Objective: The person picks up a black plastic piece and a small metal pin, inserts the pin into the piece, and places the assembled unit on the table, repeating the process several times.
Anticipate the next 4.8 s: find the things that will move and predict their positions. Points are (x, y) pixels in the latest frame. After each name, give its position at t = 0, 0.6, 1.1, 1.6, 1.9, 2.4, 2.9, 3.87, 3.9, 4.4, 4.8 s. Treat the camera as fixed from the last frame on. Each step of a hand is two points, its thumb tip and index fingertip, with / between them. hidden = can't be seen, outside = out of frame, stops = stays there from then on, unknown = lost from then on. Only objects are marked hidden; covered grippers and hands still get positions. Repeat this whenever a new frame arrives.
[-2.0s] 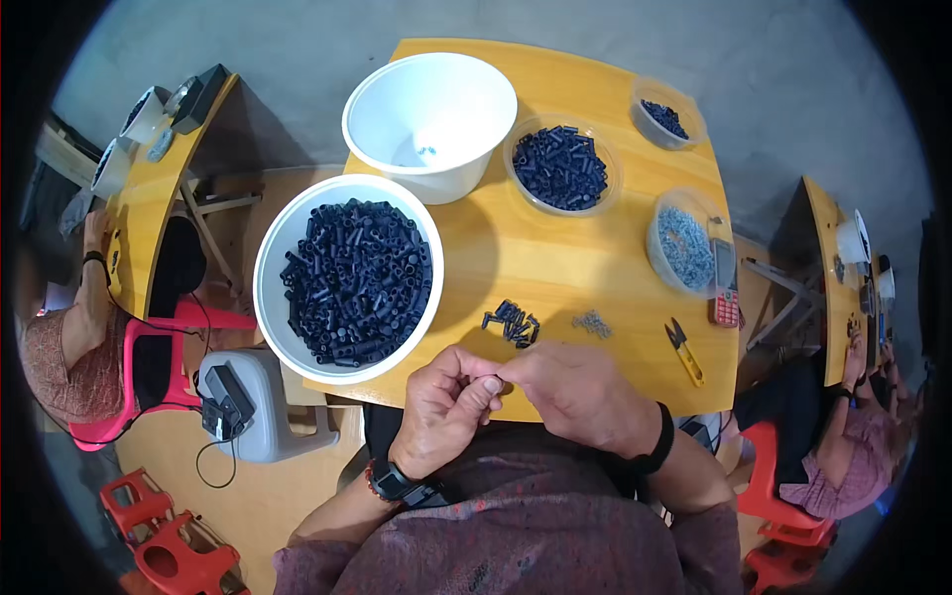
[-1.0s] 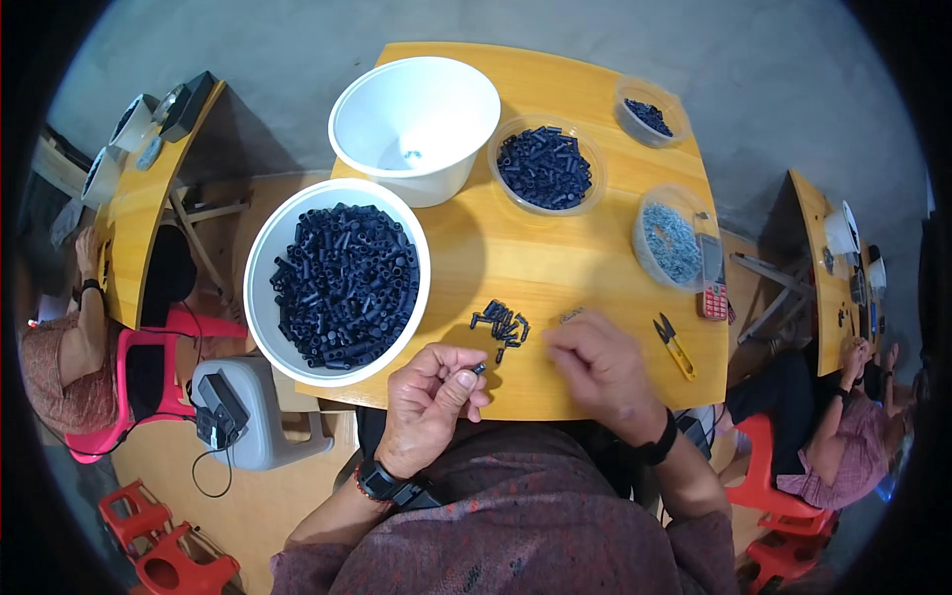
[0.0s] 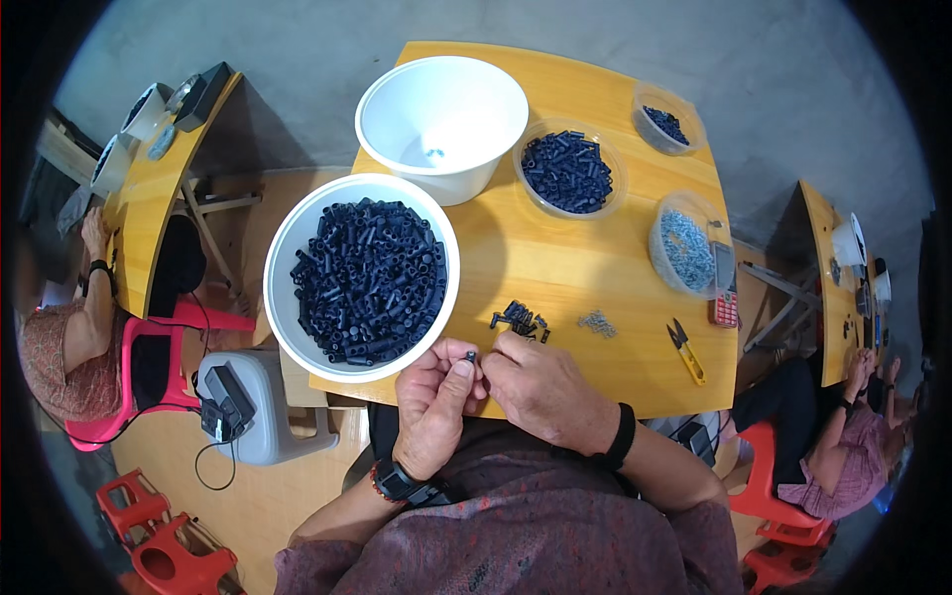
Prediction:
black plastic sleeve: (470, 357) (477, 361) (493, 367) (497, 369) (497, 368) (496, 367) (495, 368) (499, 369) (500, 369) (499, 379) (504, 387)
black plastic plunger: hidden (490, 362) (501, 356) (502, 357) (501, 362) hidden hidden (499, 364) (500, 363) (499, 373) (506, 380)
left hand: (465, 360)/(474, 352) (476, 363)/(476, 357) (490, 371)/(490, 361) (492, 374)/(496, 366) (493, 373)/(493, 366) (493, 373)/(491, 365) (495, 373)/(493, 367) (494, 373)/(496, 369) (495, 373)/(496, 369) (492, 379)/(495, 376) (492, 388)/(502, 385)
right hand: (495, 387)/(502, 381) (505, 377)/(498, 362) (518, 355)/(510, 344) (514, 361)/(509, 349) (514, 360)/(515, 351) (511, 360)/(518, 357) (508, 360)/(519, 360) (512, 375)/(507, 353) (514, 371)/(510, 351) (512, 373)/(510, 372) (515, 383)/(515, 383)

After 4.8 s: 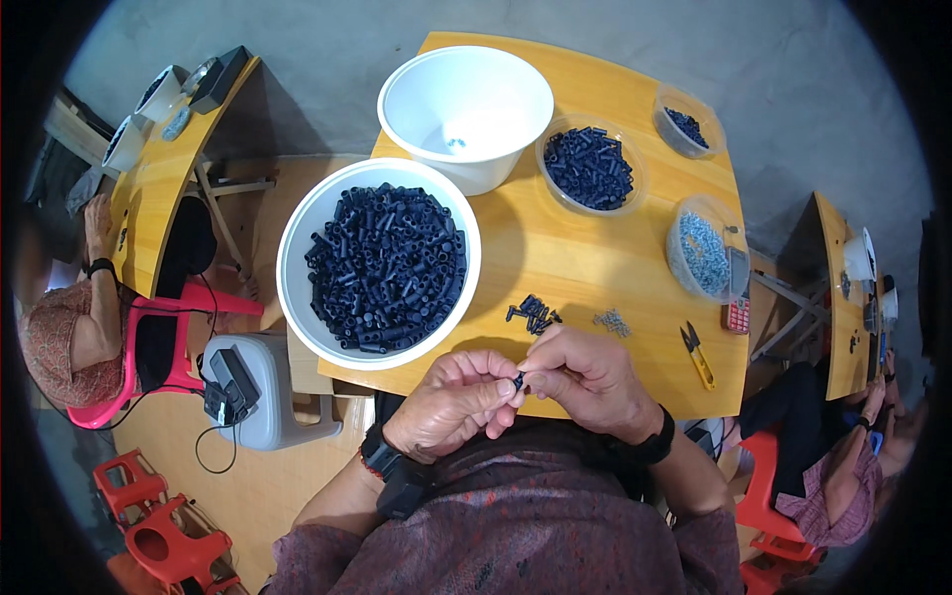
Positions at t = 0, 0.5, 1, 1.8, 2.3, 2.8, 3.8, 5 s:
black plastic sleeve: hidden hidden hidden hidden hidden hidden (588, 313) (575, 341)
left hand: (506, 383)/(516, 380) (516, 379)/(523, 372) (515, 382)/(523, 384) (510, 386)/(502, 387) (345, 396)/(340, 402) (335, 375)/(335, 376) (547, 351)/(522, 270) (513, 379)/(507, 316)
right hand: (530, 378)/(529, 378) (528, 399)/(531, 362) (523, 402)/(537, 381) (581, 347)/(581, 326) (539, 301)/(538, 293) (536, 302)/(541, 298) (599, 322)/(605, 317) (586, 350)/(589, 341)

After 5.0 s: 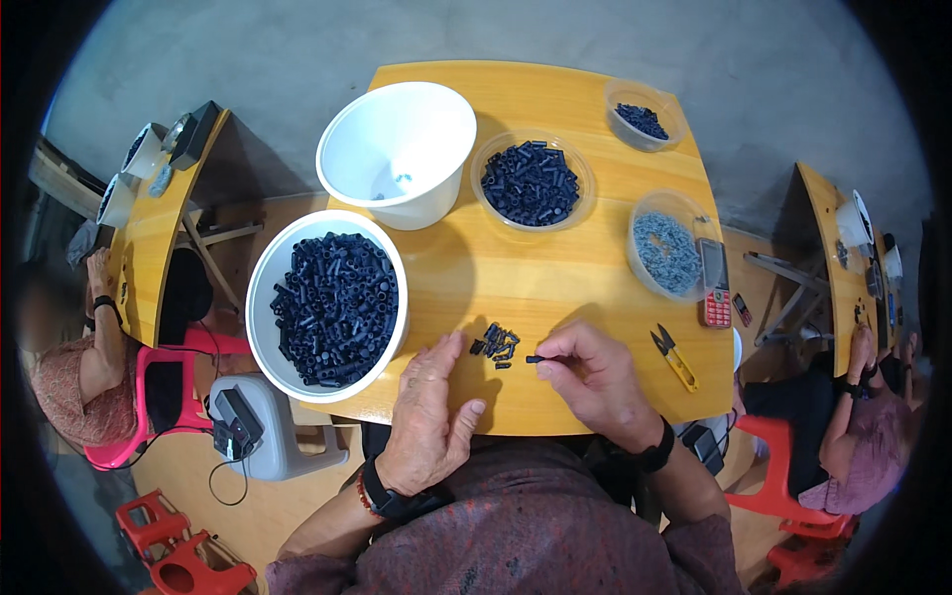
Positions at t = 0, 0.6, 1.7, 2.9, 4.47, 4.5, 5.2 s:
black plastic sleeve: (534, 358) (496, 395) (482, 386) (485, 386) (485, 386) (485, 387) (471, 376)
small metal pin: hidden hidden (568, 330) (494, 381) hidden hidden (476, 372)
left hand: (476, 400)/(460, 341) (489, 400)/(490, 387) (477, 391)/(478, 384) (482, 391)/(482, 384) (481, 391)/(478, 387) (482, 392)/(479, 388) (470, 381)/(468, 375)
right hand: (546, 365)/(549, 357) (537, 401)/(532, 392) (580, 336)/(579, 329) (513, 385)/(511, 380) (500, 395)/(493, 389) (500, 394)/(493, 390) (518, 378)/(514, 367)

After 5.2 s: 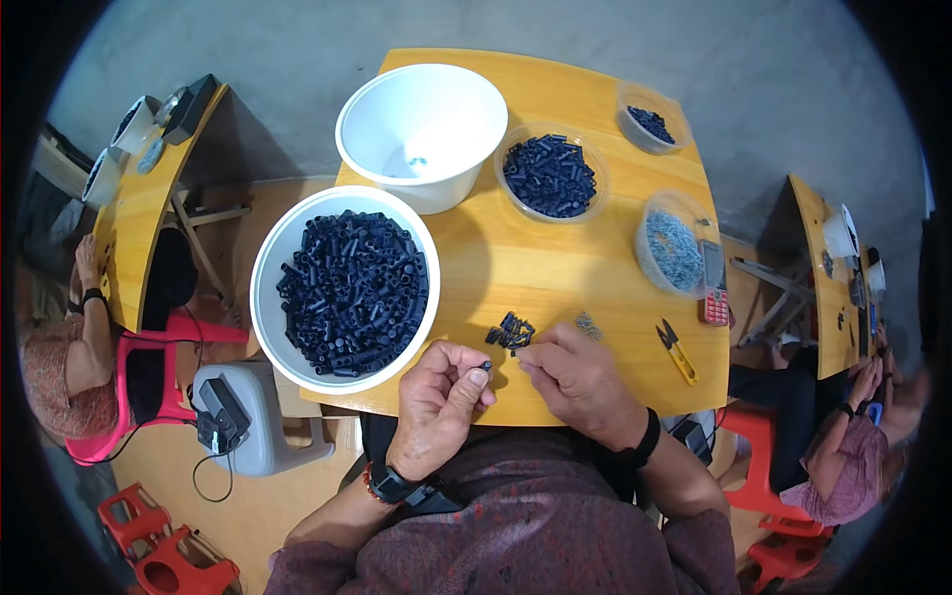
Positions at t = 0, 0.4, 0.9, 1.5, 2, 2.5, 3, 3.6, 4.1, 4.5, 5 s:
black plastic sleeve: (485, 366) (487, 369) (498, 375) (500, 374) (500, 374) (503, 381) (507, 383) (508, 381) (509, 390) (500, 374) hidden
black plastic plunger: (513, 353) (516, 373) (520, 368) (509, 367) (506, 365) (508, 373) (511, 377) (510, 377) (506, 373) (503, 369) hidden
left hand: (485, 371)/(482, 365) (487, 375)/(483, 366) (492, 377)/(494, 371) (495, 379)/(499, 376) (493, 376)/(499, 376) (496, 382)/(498, 383) (498, 384)/(505, 384) (497, 381)/(506, 378) (503, 392)/(509, 397) (498, 380)/(502, 386) (345, 450)/(341, 450)
right hand: (531, 368)/(528, 357) (532, 380)/(530, 374) (524, 379)/(516, 363) (516, 373)/(510, 355) (512, 374)/(507, 356) (517, 376)/(508, 367) (516, 387)/(510, 366) (507, 403)/(512, 368) (505, 413)/(516, 391) (523, 386)/(518, 352) (513, 313)/(514, 308)

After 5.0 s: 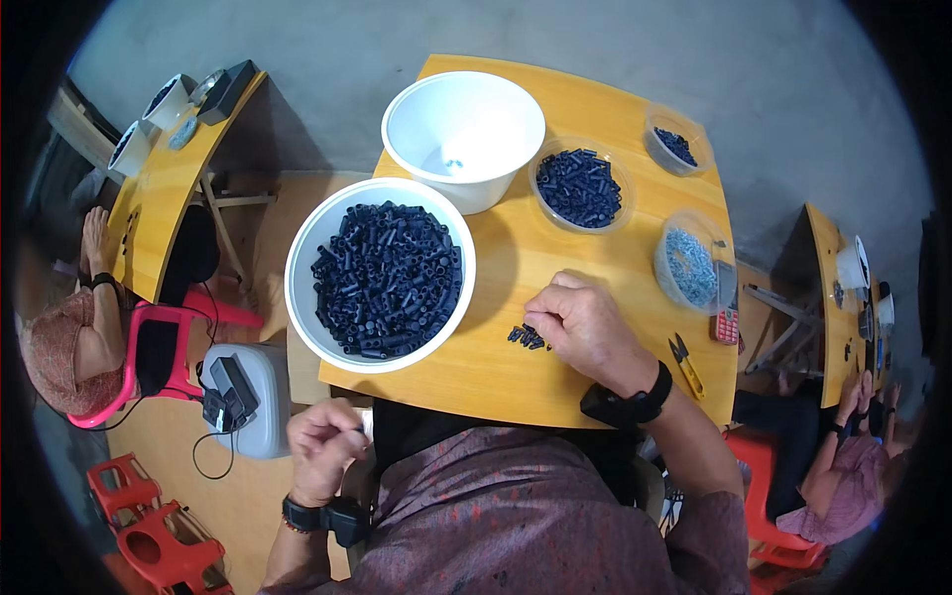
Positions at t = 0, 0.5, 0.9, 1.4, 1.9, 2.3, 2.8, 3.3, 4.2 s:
black plastic sleeve: hidden (522, 315) (516, 318) (508, 414) (520, 400) (513, 385) (517, 400) (503, 395) (521, 414)
small metal pin: hidden hidden hidden hidden hidden hidden (551, 385) (530, 422) (528, 417)
left hand: (358, 435)/(354, 435) (333, 388)/(338, 396) (324, 402)/(325, 413) (492, 436)/(489, 404) (518, 411)/(518, 400) (507, 388)/(509, 382) (507, 402)/(515, 396) (500, 398)/(504, 389) (510, 416)/(501, 412)
right hand: (535, 315)/(536, 310) (537, 310)/(536, 305) (529, 316)/(529, 311) (523, 418)/(523, 411) (589, 357)/(585, 348) (587, 338)/(590, 337) (564, 390)/(566, 389) (545, 428)/(539, 421) (538, 421)/(532, 405)

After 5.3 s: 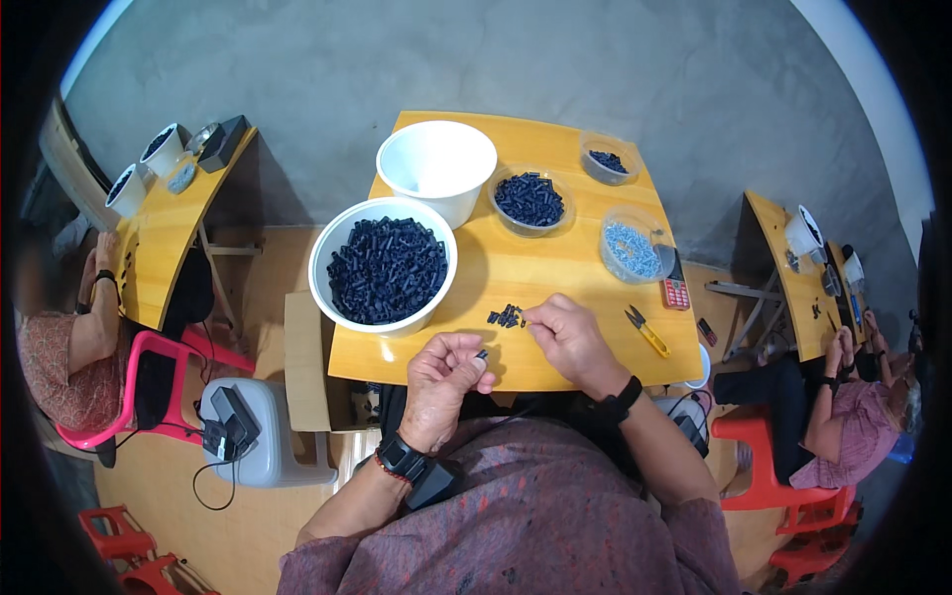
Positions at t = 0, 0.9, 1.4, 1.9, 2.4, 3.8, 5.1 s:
black plastic sleeve: (482, 354) (493, 360) (496, 361) (496, 360) (493, 367) (502, 369) (505, 373)
black plastic plunger: (521, 312) (517, 347) (502, 355) (499, 354) hidden (507, 366) (508, 368)
left hand: (480, 358)/(477, 345) (491, 363)/(489, 357) (495, 366)/(498, 358) (493, 367)/(495, 361) (497, 370)/(494, 367) (495, 372)/(500, 372) (497, 372)/(505, 375)
right hand: (535, 327)/(530, 320) (522, 351)/(519, 345) (511, 356)/(501, 348) (509, 354)/(501, 348) (505, 363)/(494, 359) (502, 388)/(507, 366) (500, 393)/(517, 372)

